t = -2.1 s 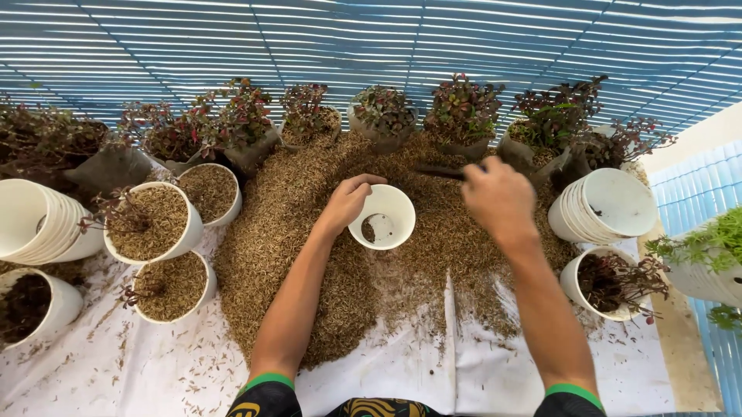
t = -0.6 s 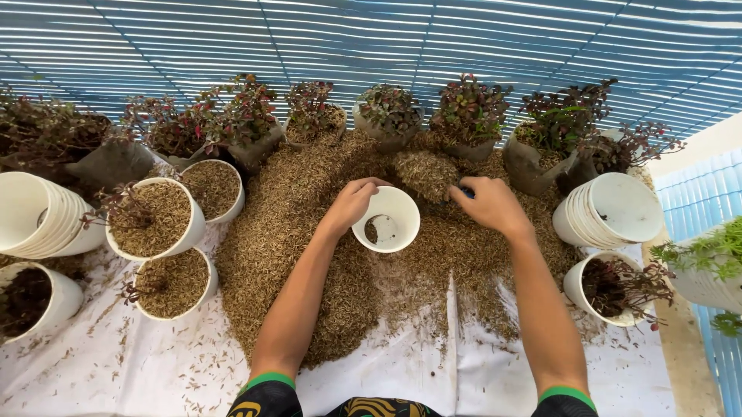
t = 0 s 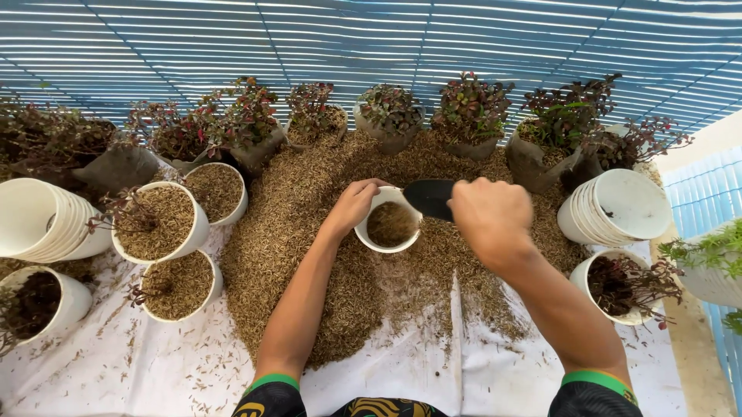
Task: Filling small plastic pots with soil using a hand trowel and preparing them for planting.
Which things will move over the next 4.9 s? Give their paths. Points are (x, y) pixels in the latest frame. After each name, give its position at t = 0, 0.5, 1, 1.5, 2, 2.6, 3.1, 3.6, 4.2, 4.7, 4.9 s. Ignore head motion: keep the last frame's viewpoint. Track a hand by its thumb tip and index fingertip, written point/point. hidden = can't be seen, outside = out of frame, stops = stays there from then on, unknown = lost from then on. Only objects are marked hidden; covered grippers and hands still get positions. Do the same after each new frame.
black hand trowel with blue handle: (443, 200) (495, 234) (427, 191) (442, 195) (442, 207) (424, 205) (403, 208) (413, 216) (426, 216) (417, 206) (410, 213)
right hand: (461, 213)/(473, 218) (496, 241)/(523, 250) (425, 196)/(440, 203) (449, 199)/(467, 201) (435, 198)/(435, 193) (418, 197)/(428, 217) (397, 202)/(404, 217) (411, 217)/(417, 221) (416, 213)/(418, 214) (415, 202)/(411, 201) (407, 213)/(404, 210)

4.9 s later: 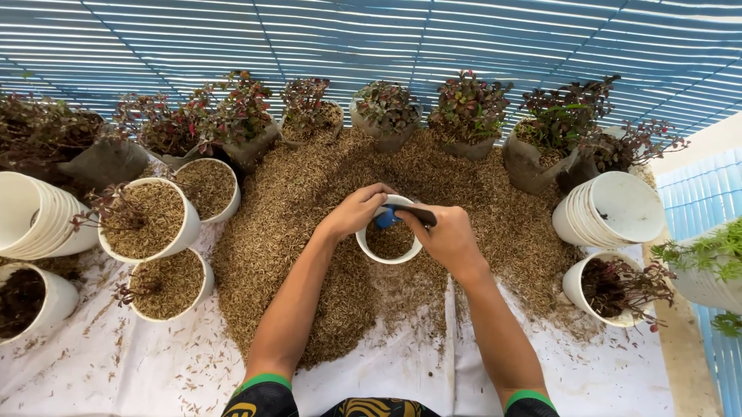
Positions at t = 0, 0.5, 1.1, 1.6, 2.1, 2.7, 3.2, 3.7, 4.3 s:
black hand trowel with blue handle: (407, 214) (414, 242) (405, 245) (414, 213) (409, 220) (419, 219) (410, 226) (421, 220) (414, 224)
right hand: (404, 215)/(401, 212) (414, 242)/(403, 237) (410, 244)/(395, 238) (413, 213)/(410, 214) (402, 217)/(416, 235) (420, 217)/(423, 228) (407, 225)/(406, 227) (416, 219)/(419, 222) (409, 222)/(405, 221)

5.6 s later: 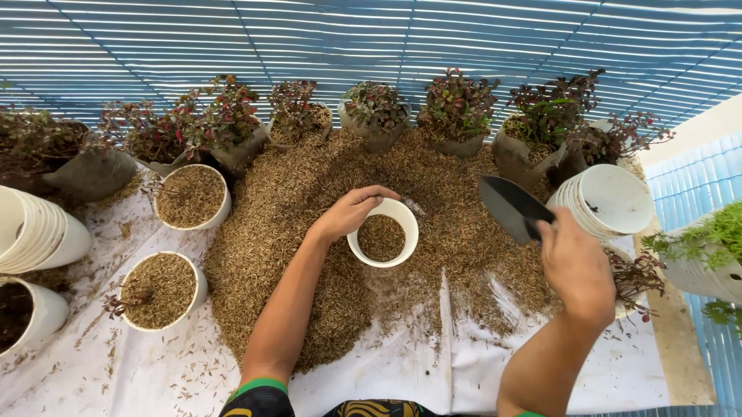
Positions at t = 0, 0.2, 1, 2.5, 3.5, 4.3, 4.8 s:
black hand trowel with blue handle: (524, 217) (535, 244) (440, 195) (381, 223) (404, 207) (408, 217) (397, 236)
right hand: (541, 223)/(547, 219) (551, 246)/(553, 253) (433, 197)/(441, 196) (373, 226)/(370, 222) (399, 206)/(431, 233) (402, 218)/(431, 241) (392, 240)/(402, 247)

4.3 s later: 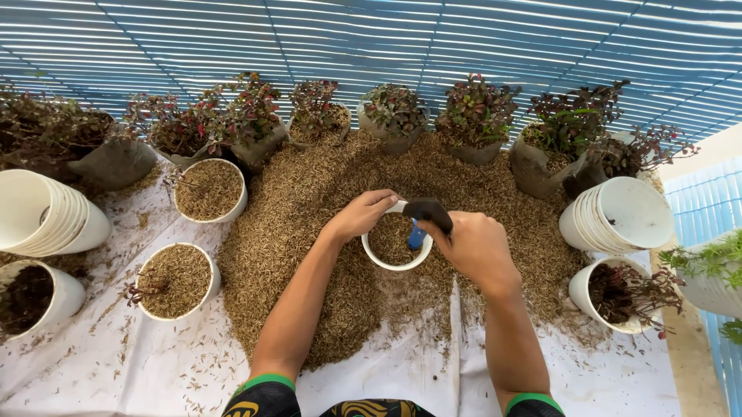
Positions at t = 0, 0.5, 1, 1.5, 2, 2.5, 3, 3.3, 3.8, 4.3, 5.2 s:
black hand trowel with blue handle: (425, 220) (413, 239) (396, 225) (413, 208) (432, 224) (427, 226) (412, 208) (414, 211) (422, 213) (428, 221) (415, 219)
right hand: (420, 221)/(447, 245) (409, 242)/(417, 250) (390, 227)/(390, 228) (412, 212)/(408, 210) (429, 225)/(427, 225) (421, 226)/(425, 233) (405, 213)/(438, 243) (411, 211)/(441, 240) (414, 217)/(448, 244) (424, 222)/(435, 237) (413, 219)/(408, 221)

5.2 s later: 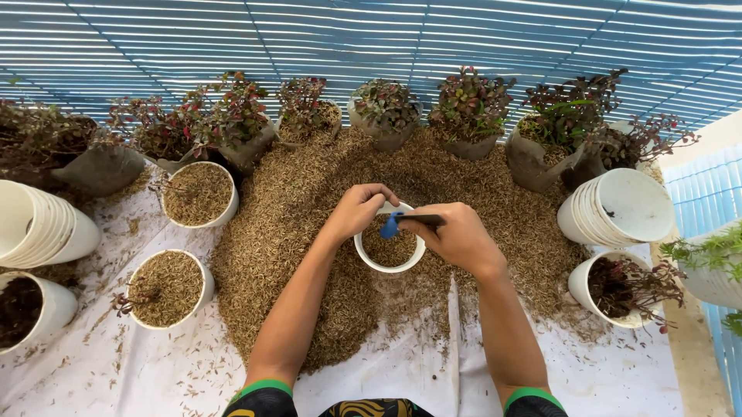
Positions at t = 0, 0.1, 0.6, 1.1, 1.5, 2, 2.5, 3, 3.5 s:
black hand trowel with blue handle: (409, 220) (409, 223) (411, 224) (410, 217) (419, 219) (512, 211) (490, 262) (515, 200) (485, 204)
right hand: (407, 220)/(402, 222) (405, 223)/(402, 225) (407, 226)/(401, 225) (405, 218)/(415, 232) (413, 224)/(417, 229) (500, 214)/(507, 213) (493, 269)/(502, 267) (518, 215)/(524, 210) (496, 212)/(499, 208)

